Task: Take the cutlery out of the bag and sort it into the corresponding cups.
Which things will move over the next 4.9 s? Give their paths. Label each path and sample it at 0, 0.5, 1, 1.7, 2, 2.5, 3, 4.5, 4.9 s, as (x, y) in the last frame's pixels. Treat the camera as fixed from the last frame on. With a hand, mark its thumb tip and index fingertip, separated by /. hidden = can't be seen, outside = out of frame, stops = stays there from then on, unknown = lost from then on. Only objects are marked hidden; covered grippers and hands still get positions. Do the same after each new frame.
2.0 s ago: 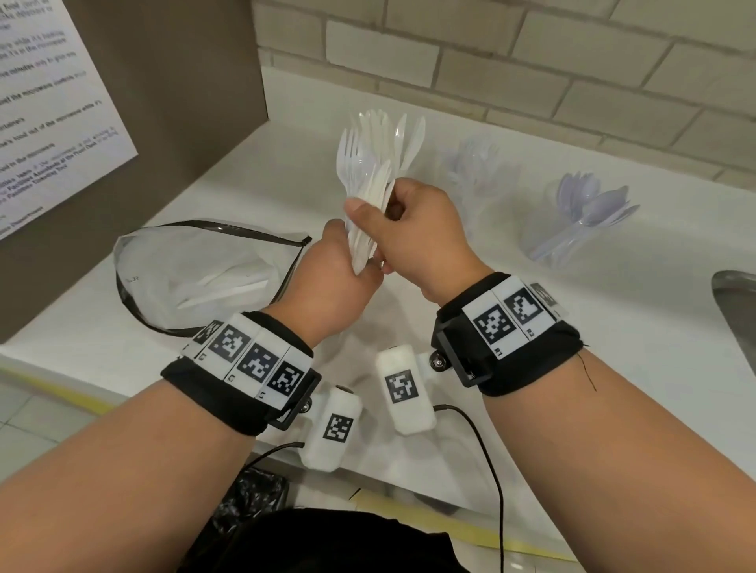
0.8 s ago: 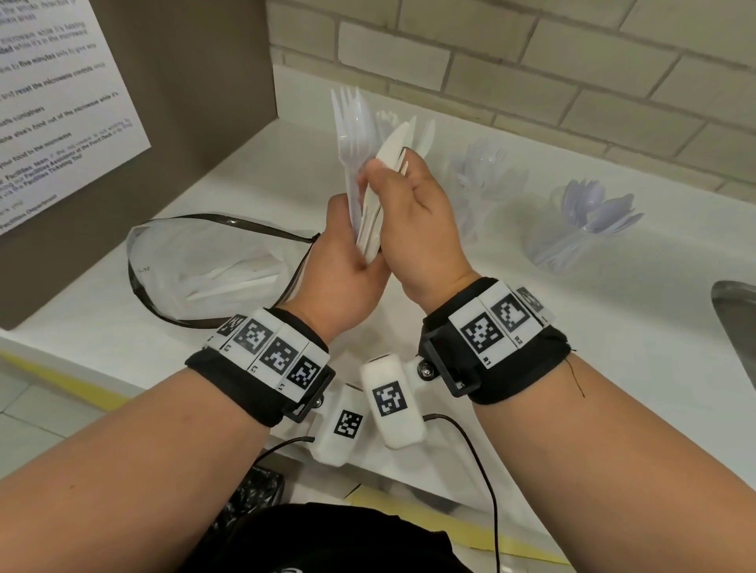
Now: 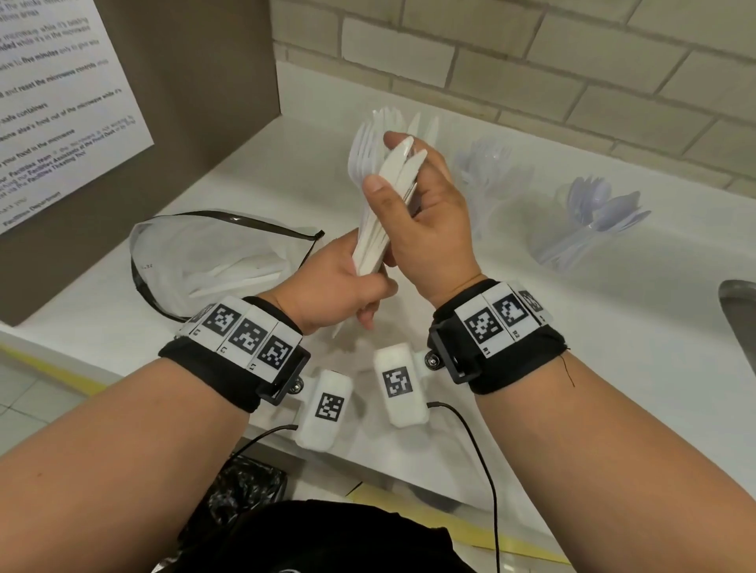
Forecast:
bunch of mixed plastic cutlery: (378, 207) (386, 255) (385, 242) (368, 223) (363, 220) (332, 189) (304, 180) (381, 211) (440, 230)
bunch of white plastic knives: hidden (387, 255) (410, 219) (457, 167) (410, 180) (501, 62) (448, 45) hidden hidden
left hand: (392, 281)/(389, 262) (373, 217)/(411, 267) (404, 258)/(406, 263) (390, 237)/(384, 251) (389, 232)/(393, 239) (351, 212)/(346, 228) (324, 195)/(321, 211) (390, 199)/(412, 221) (454, 230)/(467, 248)
right hand: (368, 174)/(371, 148) (397, 184)/(386, 179) (420, 159)/(411, 160) (420, 140)/(431, 157) (373, 187)/(383, 199) (523, 26)/(519, 17) (445, 47)/(446, 27) (402, 117)/(392, 145) (450, 200)/(459, 198)

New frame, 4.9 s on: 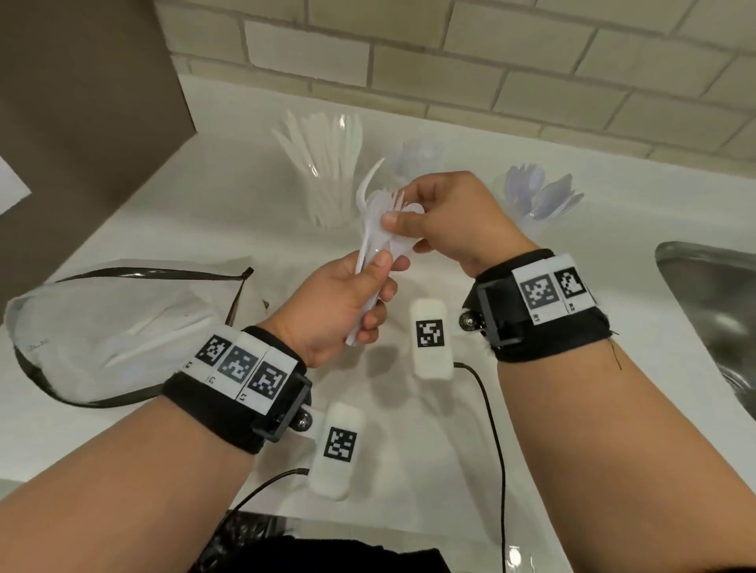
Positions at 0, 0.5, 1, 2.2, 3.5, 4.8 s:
bunch of mixed plastic cutlery: (376, 250) (379, 240) (360, 240) (366, 249) (349, 238) (352, 220)
bunch of translucent plastic forks: hidden hidden (410, 199) (391, 207) (404, 144) hidden
left hand: (389, 250)/(406, 266) (389, 260)/(400, 273) (371, 251)/(384, 262) (386, 266)/(402, 277) (360, 251)/(371, 264) (358, 230)/(373, 243)
right hand: (382, 216)/(391, 213) (393, 176)/(408, 192) (433, 139)/(416, 148) (413, 153)/(395, 160) (388, 142)/(384, 145) (414, 145)/(408, 138)

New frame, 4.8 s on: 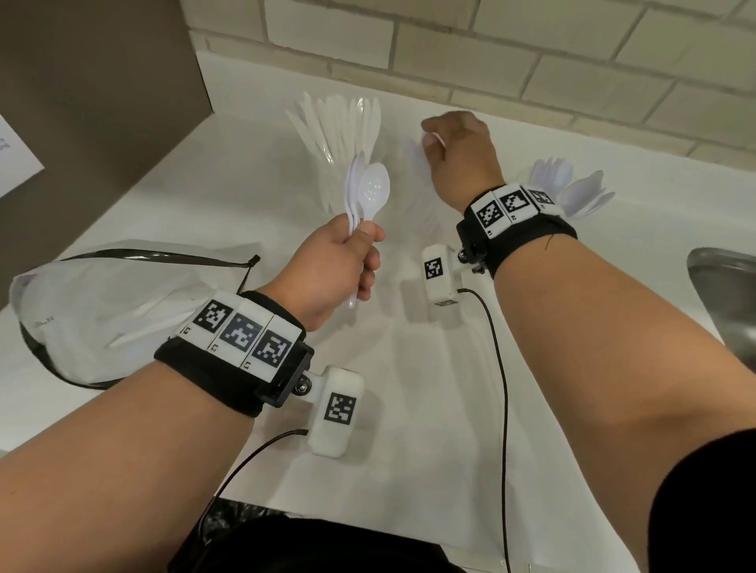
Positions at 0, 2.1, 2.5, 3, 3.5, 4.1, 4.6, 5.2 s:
translucent bag with black zipper: (118, 312) (118, 312) (118, 312) (118, 312) (118, 312) (153, 342) (158, 368) (93, 259)
handful of mixed plastic cutlery: (154, 319) hidden hidden (135, 362) (145, 368) (144, 375) (115, 300) (203, 174)
left hand: (369, 221)/(383, 236) outside (80, 416)/(104, 348) (111, 425)/(114, 395) (133, 448)/(146, 392) (119, 411)/(135, 392) (142, 404)/(141, 340) (109, 308)/(31, 308)
right hand: (433, 133)/(427, 125) (156, 363)/(125, 313) (164, 359)/(135, 328) (151, 372)/(179, 349) (186, 365)/(182, 352) (200, 370)/(185, 377) (142, 342)/(128, 304) (165, 202)/(189, 152)

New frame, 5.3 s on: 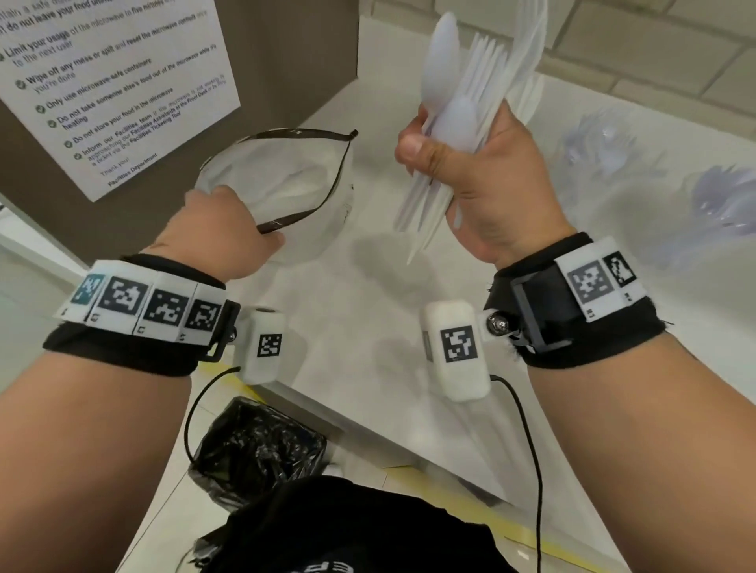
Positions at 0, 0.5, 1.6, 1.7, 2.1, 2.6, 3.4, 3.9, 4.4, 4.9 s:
handful of mixed plastic cutlery: (461, 124) (506, 197) (502, 238) (495, 239) (444, 216) (455, 234) (466, 207) (458, 200) (394, 156) (393, 163)
few white plastic knives: hidden hidden hidden hidden (453, 235) (486, 253) (533, 170) (583, 97) outside (508, 93)
left hand: (283, 232)/(222, 212) (514, 171)/(483, 200) (559, 200)/(525, 162) (552, 238)/(527, 226) (465, 182)/(487, 205) (492, 215)/(520, 239) (474, 218)/(474, 193) (450, 221)/(457, 214) (404, 173)/(423, 179) (410, 173)/(430, 179)
right hand: (400, 150)/(426, 111) (491, 145)/(499, 141) (455, 263)/(456, 262) (460, 272)/(449, 259) (475, 199)/(480, 218) (522, 173)/(508, 189) (503, 169)/(504, 186) (575, 83)/(569, 97) outside (507, 86)/(501, 75)

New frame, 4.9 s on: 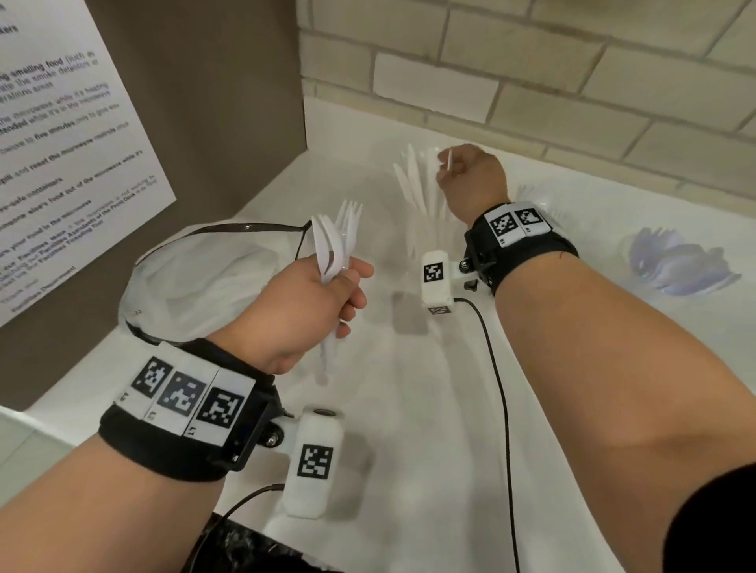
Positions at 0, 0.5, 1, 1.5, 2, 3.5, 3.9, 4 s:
handful of mixed plastic cutlery: (332, 260) (387, 281) (449, 311) (436, 316) (436, 309) (400, 267) stops
few translucent plastic forks: hidden (404, 252) (509, 257) (464, 334) (480, 316) (606, 184) (597, 177) (589, 176)
left hand: (352, 269)/(372, 273) (412, 278)/(437, 287) (481, 320)/(483, 328) (467, 315)/(478, 303) (458, 310)/(474, 303) (417, 278)/(439, 290) stops
right hand: (445, 166)/(438, 155) (452, 169)/(442, 176) (548, 228)/(515, 203) (457, 284)/(459, 276) (478, 265)/(486, 281) (638, 163)/(625, 153) (628, 167)/(603, 131) (611, 183)/(594, 126)

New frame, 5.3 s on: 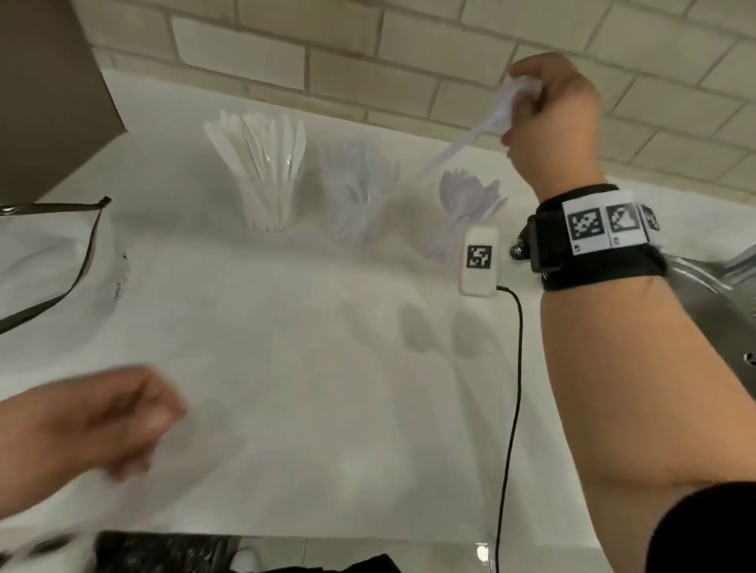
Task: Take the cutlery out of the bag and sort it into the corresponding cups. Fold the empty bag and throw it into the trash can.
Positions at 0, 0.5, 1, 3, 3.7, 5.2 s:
translucent bag with black zipper: (53, 269) (53, 269) (53, 269) (328, 229) (299, 247) (328, 325)

